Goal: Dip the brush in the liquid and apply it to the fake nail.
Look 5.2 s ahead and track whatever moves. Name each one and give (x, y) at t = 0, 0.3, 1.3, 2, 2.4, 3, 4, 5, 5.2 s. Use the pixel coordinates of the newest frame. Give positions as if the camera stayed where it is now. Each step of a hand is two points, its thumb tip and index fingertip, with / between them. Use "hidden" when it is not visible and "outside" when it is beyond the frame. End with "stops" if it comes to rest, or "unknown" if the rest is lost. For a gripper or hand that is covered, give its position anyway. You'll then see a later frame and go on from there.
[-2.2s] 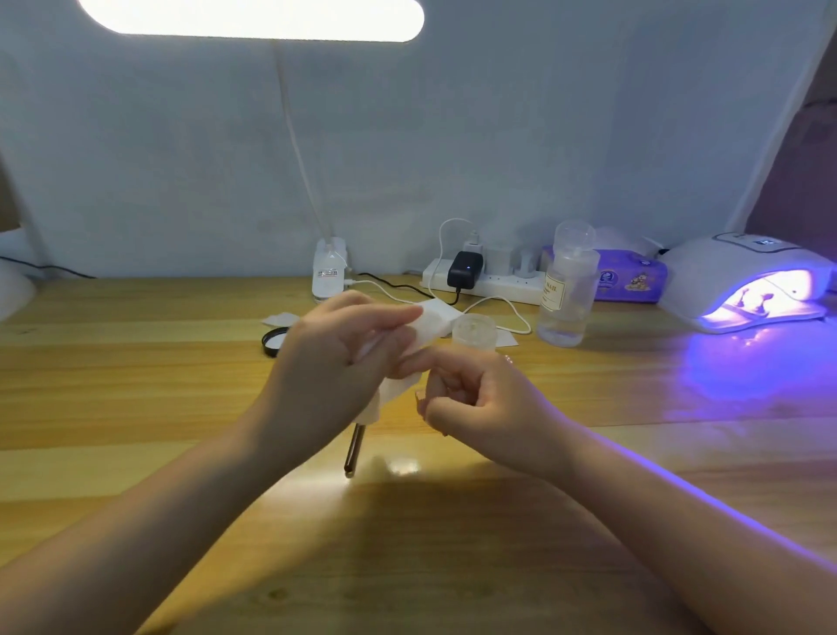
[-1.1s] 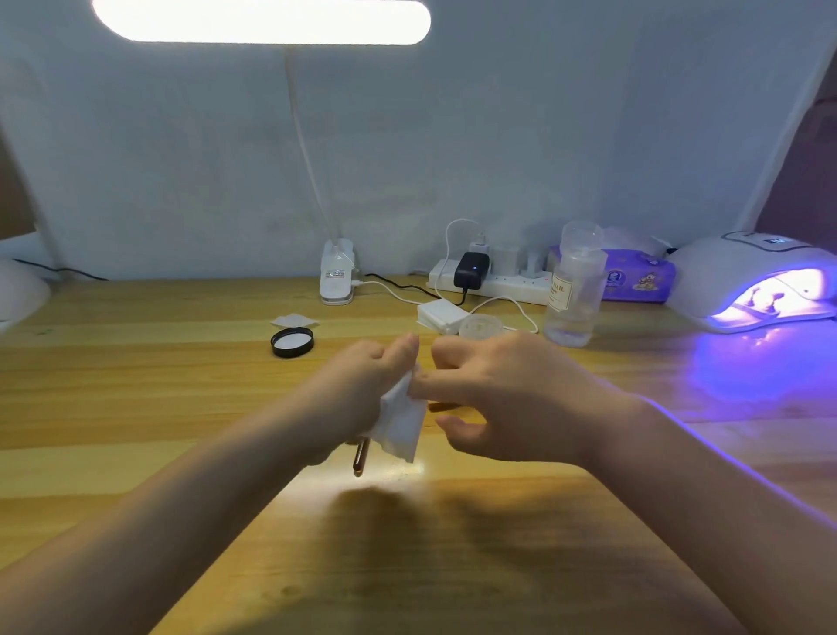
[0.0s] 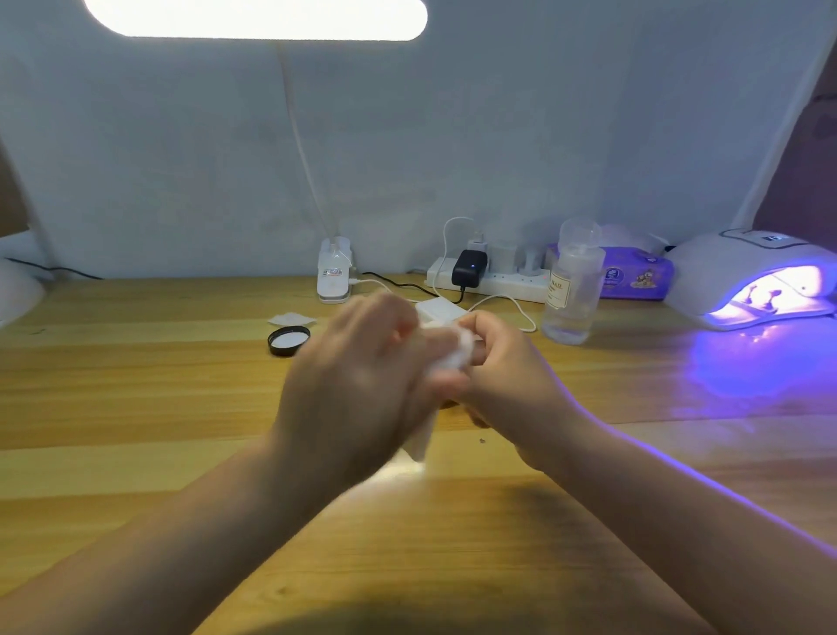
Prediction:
white tissue: (432, 386) (421, 446) (418, 420) (387, 373) (340, 307) (372, 324) (357, 328) stops
brown nail brush: (362, 441) (362, 441) (362, 441) (362, 441) (362, 441) (362, 441) (371, 362) (392, 368) (371, 373)
left hand: (454, 339)/(440, 334) (457, 368)/(423, 396) (421, 317)/(419, 398) (389, 296)/(384, 352) (333, 296)/(319, 293) (357, 326)/(371, 328) (389, 351)/(385, 341) (405, 370)/(399, 350) (402, 359)/(394, 349)
right hand: (407, 372)/(428, 348) (411, 399)/(411, 358) (405, 372)/(430, 285) (420, 376)/(418, 343) (430, 437)/(436, 405) (424, 423)/(412, 386) (451, 407)/(474, 407) (454, 383)/(452, 382) (448, 371)/(453, 379)

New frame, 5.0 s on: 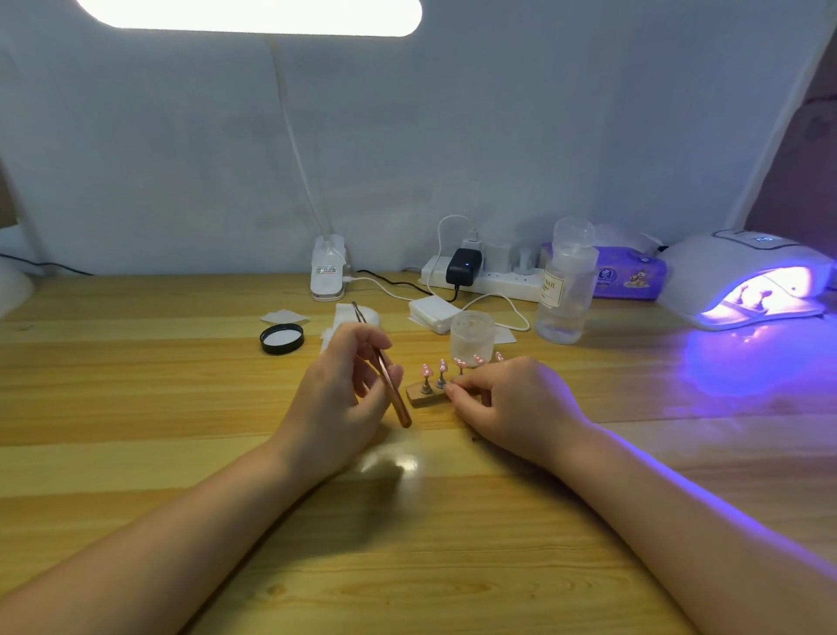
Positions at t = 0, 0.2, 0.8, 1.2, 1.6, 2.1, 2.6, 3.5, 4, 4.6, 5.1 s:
brown nail brush: (382, 367) (360, 371) (382, 381) (382, 378) (376, 398) (386, 398) (377, 399) (373, 397) (378, 401) (388, 393) (379, 395)
pink fake nail on a metal peg: (442, 368) (442, 368) (442, 373) (450, 372) (453, 357) stops
left hand: (398, 369)/(391, 348) (394, 357)/(386, 348) (421, 380)/(413, 353) (424, 376)/(411, 351) (408, 370)/(416, 354) (423, 381)/(423, 364) (415, 371)/(421, 368) (406, 366)/(418, 366) (413, 375)/(426, 369) (419, 370)/(432, 364) (409, 364)/(424, 359)
right hand: (446, 382)/(445, 381) (441, 369)/(446, 378) (442, 378)/(446, 386) (452, 387)/(450, 382) (450, 372)/(449, 370) (452, 366)/(456, 363) (457, 363)/(458, 361) stops

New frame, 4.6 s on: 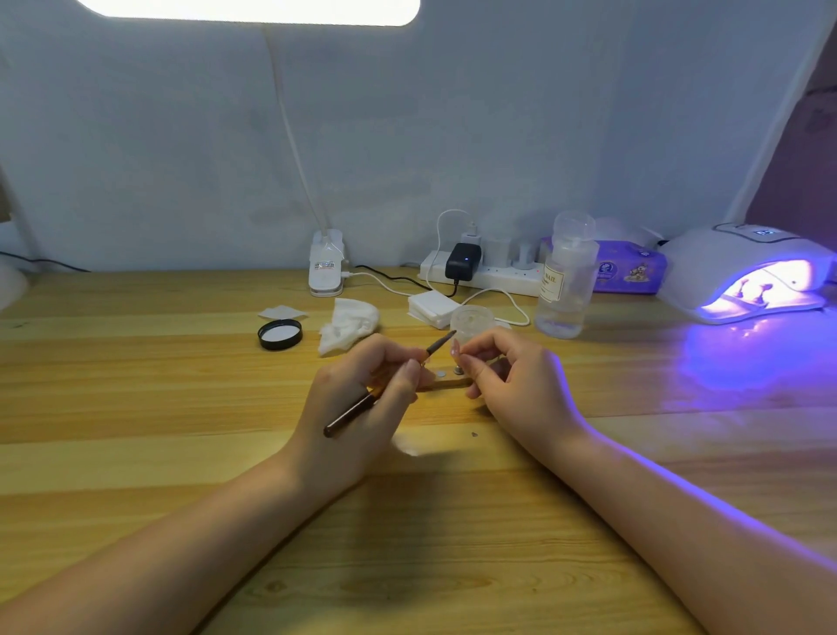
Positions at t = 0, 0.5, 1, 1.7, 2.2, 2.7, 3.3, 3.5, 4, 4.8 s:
brown nail brush: (387, 385) (377, 387) (383, 384) (377, 394) (372, 381) (369, 386) (388, 387) (373, 395) (387, 383) (372, 396)

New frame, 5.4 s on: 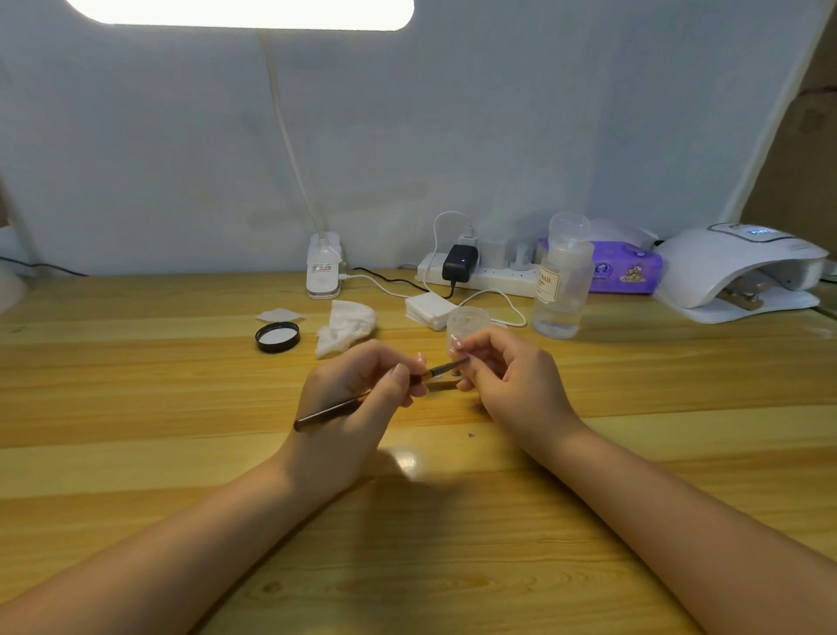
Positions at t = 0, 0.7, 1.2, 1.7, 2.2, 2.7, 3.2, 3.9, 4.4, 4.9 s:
brown nail brush: (374, 394) (364, 365) (390, 359) (388, 360) (392, 366) (380, 369) (362, 311) (458, 270) (461, 282) (450, 257)
pink fake nail on a metal peg: (456, 344) (464, 340) (450, 351) (446, 364) stops
left hand: (404, 366)/(426, 368) (399, 351)/(404, 348) (437, 396)/(419, 328) (423, 388)/(417, 334) (426, 390)/(424, 338) (418, 371)/(414, 339) (388, 304)/(401, 302) (476, 260)/(463, 282) (481, 283)/(463, 300) (463, 243)/(458, 270)
right hand: (460, 357)/(451, 350) (460, 353)/(459, 350) (446, 360)/(453, 368) (442, 370)/(451, 383) (459, 369)/(472, 382) (452, 382)/(455, 377) (454, 368)/(454, 368) (450, 365)/(455, 374) stops

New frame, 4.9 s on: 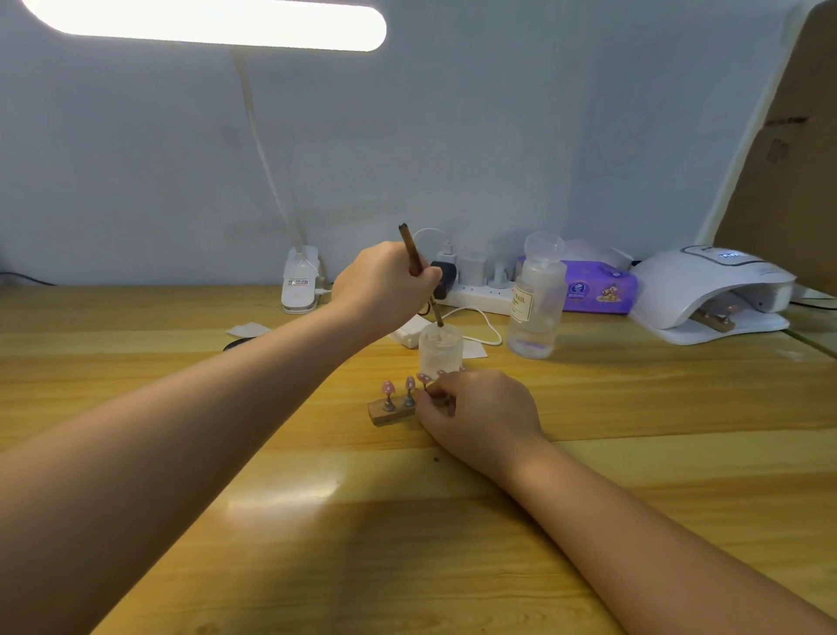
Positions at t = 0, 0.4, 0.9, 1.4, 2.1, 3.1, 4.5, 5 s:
brown nail brush: (421, 275) (416, 277) (416, 284) (323, 303) (293, 365) (326, 414) (316, 421) (310, 395)
pink fake nail on a metal peg: (409, 385) (409, 385) (409, 385) (409, 385) (399, 391) (409, 366) (410, 366) (403, 369)
left hand: (434, 262)/(429, 288) (424, 263)/(426, 282) (427, 270)/(427, 289) (352, 287)/(360, 287) (305, 353)/(325, 348) (356, 392)/(371, 377) (347, 398)/(366, 395) (341, 373)/(350, 370)
right hand: (415, 384)/(428, 399) (423, 385)/(433, 404) (426, 386)/(433, 402) (415, 392)/(421, 400) (404, 393)/(406, 396) (417, 376)/(412, 365) (419, 378)/(411, 367) (412, 384)/(405, 371)

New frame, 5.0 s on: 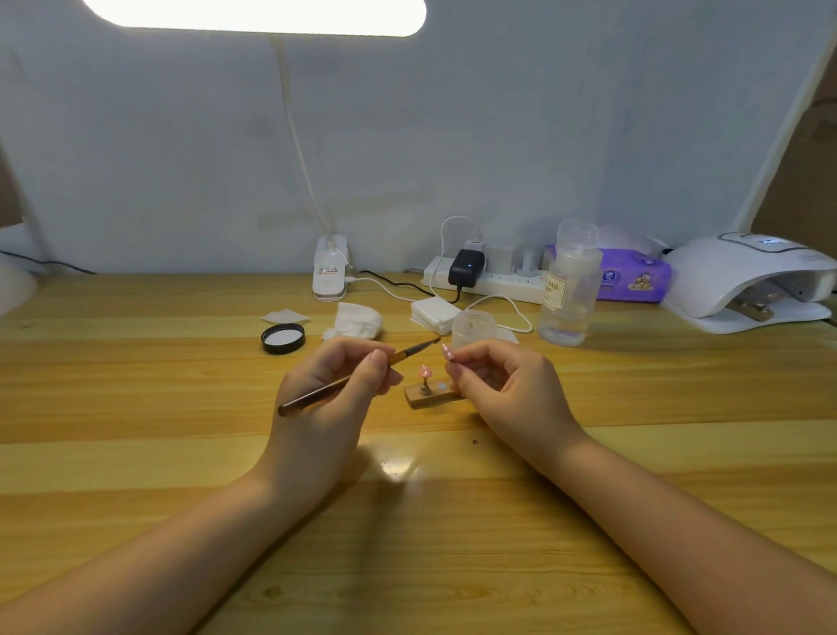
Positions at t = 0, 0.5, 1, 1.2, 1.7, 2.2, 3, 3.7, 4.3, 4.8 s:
brown nail brush: (357, 376) (369, 401) (373, 400) (371, 394) (386, 408) (381, 399) (366, 389) (371, 390) (374, 398) (362, 394)
left hand: (387, 355)/(395, 353) (401, 383)/(416, 375) (412, 385)/(422, 378) (404, 373)/(412, 368) (412, 396)/(430, 386) (415, 382)/(427, 374) (396, 367)/(406, 364) (400, 371)/(412, 361) (401, 381)/(417, 373) (388, 370)/(405, 366)

